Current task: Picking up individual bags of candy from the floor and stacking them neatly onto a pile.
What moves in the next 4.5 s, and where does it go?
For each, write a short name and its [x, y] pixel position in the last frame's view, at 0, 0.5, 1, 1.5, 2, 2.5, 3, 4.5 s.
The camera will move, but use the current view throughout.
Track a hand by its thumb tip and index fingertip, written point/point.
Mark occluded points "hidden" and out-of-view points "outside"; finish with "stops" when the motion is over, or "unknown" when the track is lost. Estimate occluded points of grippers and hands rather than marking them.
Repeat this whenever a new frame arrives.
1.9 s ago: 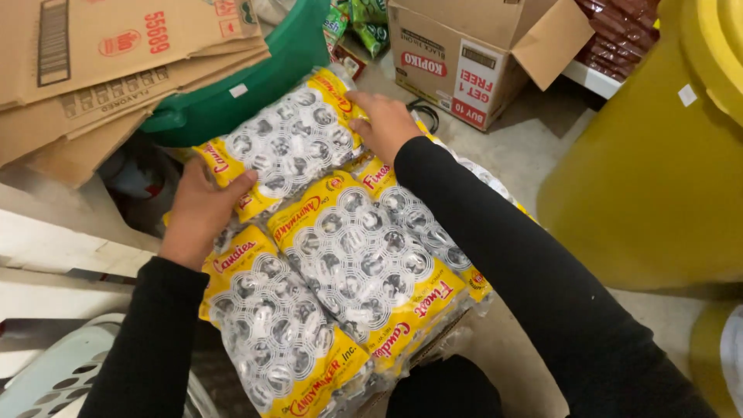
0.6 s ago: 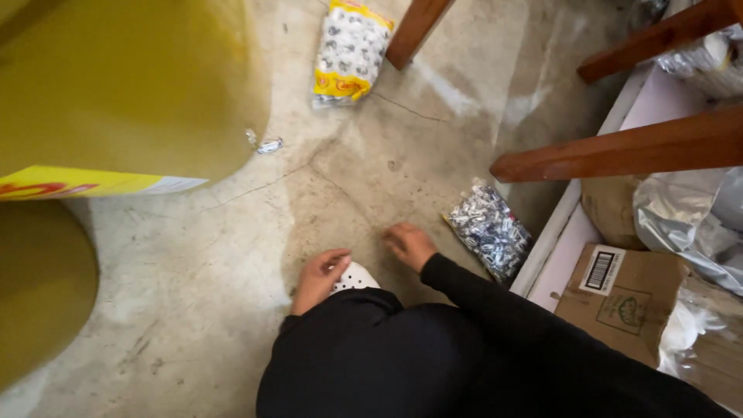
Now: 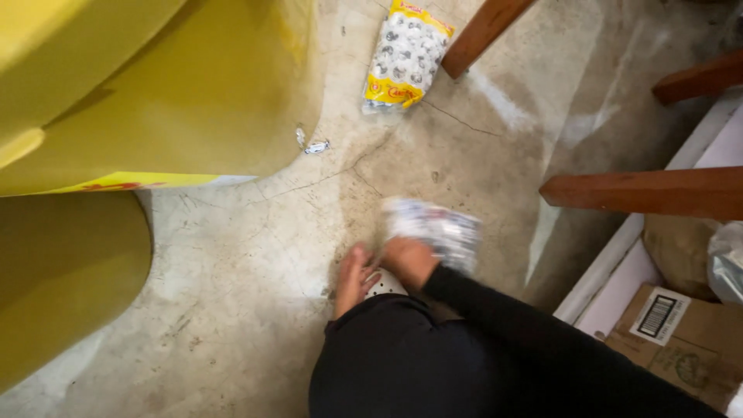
yellow-edged candy bag: [434, 232] [326, 235] [327, 250] [310, 236] [314, 248] [322, 263] [322, 279] [304, 269]
left hand: [358, 250]/[361, 245] [307, 276]/[305, 274] [310, 288]/[305, 274] [286, 283]/[279, 263] [281, 284]/[278, 282] [286, 305]/[288, 298] [310, 297]/[311, 291] [296, 289]/[300, 287]
right hand: [392, 259]/[390, 253] [379, 213]/[387, 199] [371, 234]/[366, 225] [378, 221]/[363, 202] [382, 223]/[373, 214] [395, 207]/[371, 213] [354, 246]/[371, 219] [343, 225]/[345, 227]

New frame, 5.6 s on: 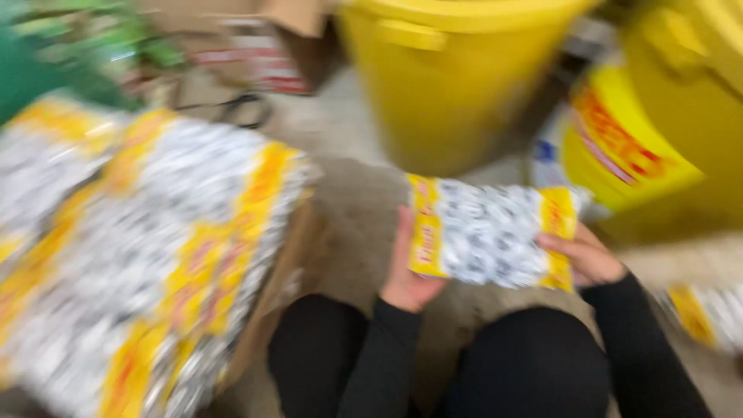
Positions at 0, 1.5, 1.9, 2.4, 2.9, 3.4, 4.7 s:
yellow-edged candy bag: [492, 235] [155, 154] [143, 156] [144, 161] [313, 190] stops
yellow-edged candy bag: [708, 316] [708, 316] [708, 316] [708, 316] [708, 316] [708, 316] [549, 325]
left hand: [402, 207]/[454, 200] [120, 151]/[113, 145] [107, 148]/[86, 134] [101, 151]/[52, 130] [370, 122]/[356, 84] [501, 257]/[502, 241] [476, 312]/[470, 318]
right hand: [545, 238]/[528, 221] [242, 169]/[248, 150] [237, 184]/[247, 160] [245, 188]/[258, 160] [348, 168]/[357, 135] [511, 265]/[505, 259] [509, 363]/[506, 365]

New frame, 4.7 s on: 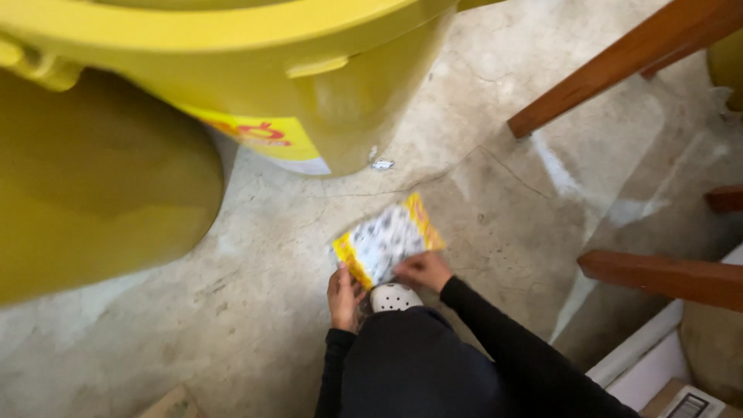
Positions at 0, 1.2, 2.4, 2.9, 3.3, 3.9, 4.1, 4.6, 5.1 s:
yellow-edged candy bag: [387, 240] [332, 239] [341, 252] [345, 246] [340, 242] [339, 248] [336, 251] [328, 248] [227, 305]
small wrapped candy: [382, 165] [382, 165] [336, 276] [511, 126] hidden hidden hidden hidden hidden
left hand: [346, 267]/[350, 269] [297, 282]/[302, 279] [313, 288]/[317, 287] [319, 283]/[323, 286] [315, 283]/[315, 284] [303, 285]/[300, 283] [308, 282]/[303, 279] [299, 279]/[302, 282] outside
right hand: [401, 267]/[402, 268] [407, 167]/[408, 153] [338, 274]/[335, 262] [452, 199]/[480, 155] [459, 159]/[465, 136] [385, 213]/[390, 204] [372, 225]/[378, 218] [352, 235]/[356, 227] [251, 225]/[238, 208]

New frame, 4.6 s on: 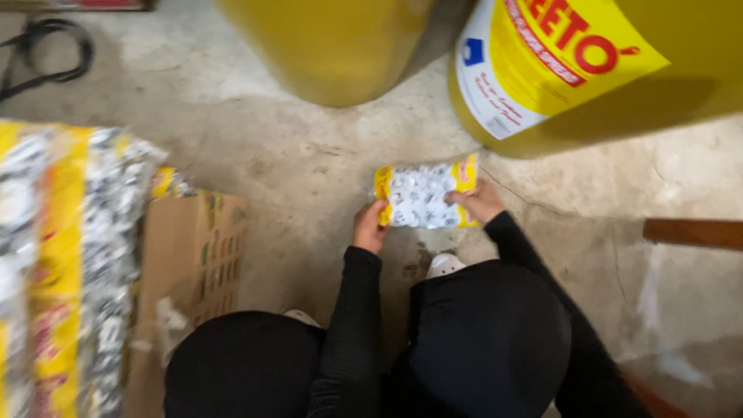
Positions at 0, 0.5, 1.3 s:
yellow-edged candy bag: [426, 194] [387, 156] outside
left hand: [383, 202]/[382, 206] [226, 238]/[278, 174] outside
right hand: [448, 199]/[453, 198] [451, 107]/[442, 91] outside

